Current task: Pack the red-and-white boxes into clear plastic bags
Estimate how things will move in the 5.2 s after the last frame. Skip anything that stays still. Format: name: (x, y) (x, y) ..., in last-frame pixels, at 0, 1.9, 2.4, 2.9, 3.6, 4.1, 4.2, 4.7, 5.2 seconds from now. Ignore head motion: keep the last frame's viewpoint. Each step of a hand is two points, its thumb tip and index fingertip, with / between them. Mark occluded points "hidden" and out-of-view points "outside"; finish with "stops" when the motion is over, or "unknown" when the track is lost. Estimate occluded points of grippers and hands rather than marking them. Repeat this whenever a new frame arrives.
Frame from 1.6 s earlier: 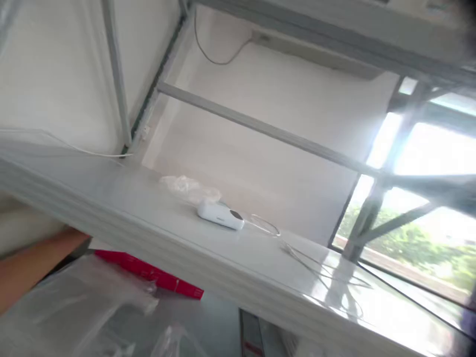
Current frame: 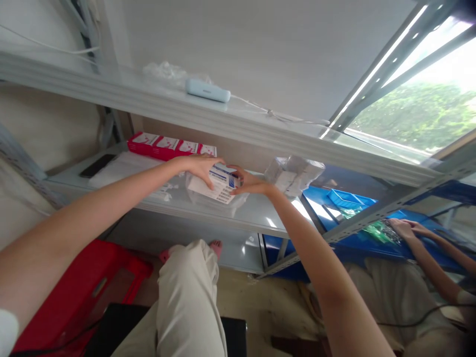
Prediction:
clear plastic bag: (216, 198) (223, 181) (218, 180) (215, 181) (216, 182) (214, 183) (214, 184) (214, 187) (218, 184)
left hand: (213, 191)/(226, 166) (200, 154)/(208, 161) (214, 159)/(217, 164) (222, 165)/(225, 161) (223, 175)/(224, 164) (218, 166)/(218, 171) (220, 169)/(222, 171) (206, 173)/(210, 177) (200, 171)/(207, 167)
right hand: (232, 197)/(226, 168) (253, 169)/(249, 169) (234, 163)/(229, 160) (224, 165)/(220, 172) (225, 166)/(222, 175) (226, 173)/(218, 173) (226, 174)/(218, 173) (227, 190)/(222, 190) (234, 193)/(233, 185)

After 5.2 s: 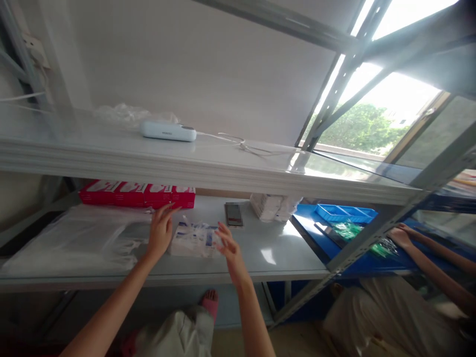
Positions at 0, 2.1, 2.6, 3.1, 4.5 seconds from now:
stack of blue-and-white boxes: (194, 239) (284, 209) (284, 209) (284, 212) hidden
clear plastic bag: (194, 236) (284, 209) (285, 209) (284, 212) hidden
right hand: (216, 245)/(213, 233) (296, 199)/(302, 196) (302, 193)/(298, 189) (304, 211)/(312, 206) (229, 230)/(250, 225)

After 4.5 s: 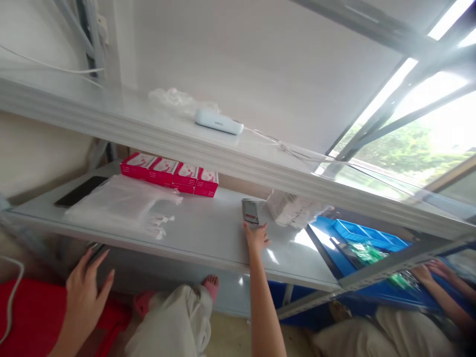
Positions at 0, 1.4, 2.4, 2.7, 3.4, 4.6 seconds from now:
clear plastic bag: hidden hidden (131, 212) (131, 205) (193, 222) (211, 244)
small grey phone: (250, 211) (221, 202) stops
left hand: (112, 270)/(107, 248) (126, 253)/(126, 234) (109, 203)/(118, 203) (117, 179)/(125, 178) (157, 236)/(173, 238) (194, 264)/(209, 251)
right hand: (248, 223)/(268, 224) (220, 218)/(231, 210) (222, 232)/(218, 221) (208, 214)/(210, 202) (223, 240)/(219, 227) (236, 241)/(233, 242)

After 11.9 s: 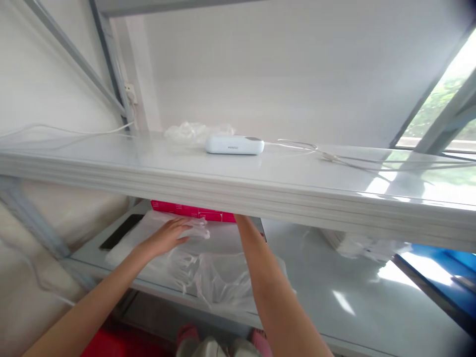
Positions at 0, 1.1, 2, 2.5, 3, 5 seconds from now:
clear plastic bag: (227, 280) (227, 280) (227, 280) (236, 277) (238, 270) (244, 280)
stack of red-and-white boxes: (231, 217) (249, 232) (242, 279) (236, 260) (239, 254) (246, 287)
left hand: (188, 237)/(197, 229) (220, 240)/(221, 206) (226, 309)/(230, 253) (212, 273)/(223, 243) (224, 288)/(232, 294) (257, 243)/(260, 242)

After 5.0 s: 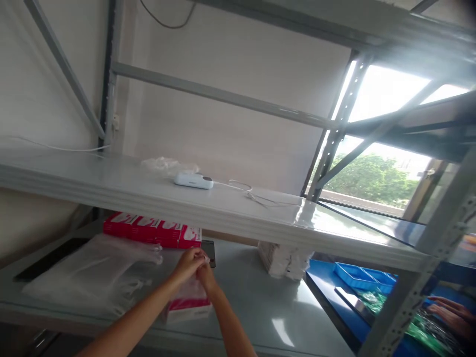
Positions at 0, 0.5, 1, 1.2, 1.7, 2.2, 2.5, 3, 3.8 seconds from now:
clear plastic bag: (187, 292) (187, 296) (188, 297) (189, 291) (196, 295) (196, 298) (194, 294) (194, 297) (182, 299)
left hand: (204, 258)/(206, 258) (208, 270)/(215, 270) (199, 270)/(206, 266) (185, 269)/(192, 269) (206, 278)/(202, 263) (200, 287)/(202, 279) (198, 273)/(197, 278) (201, 275)/(208, 271) (177, 273)/(179, 272)

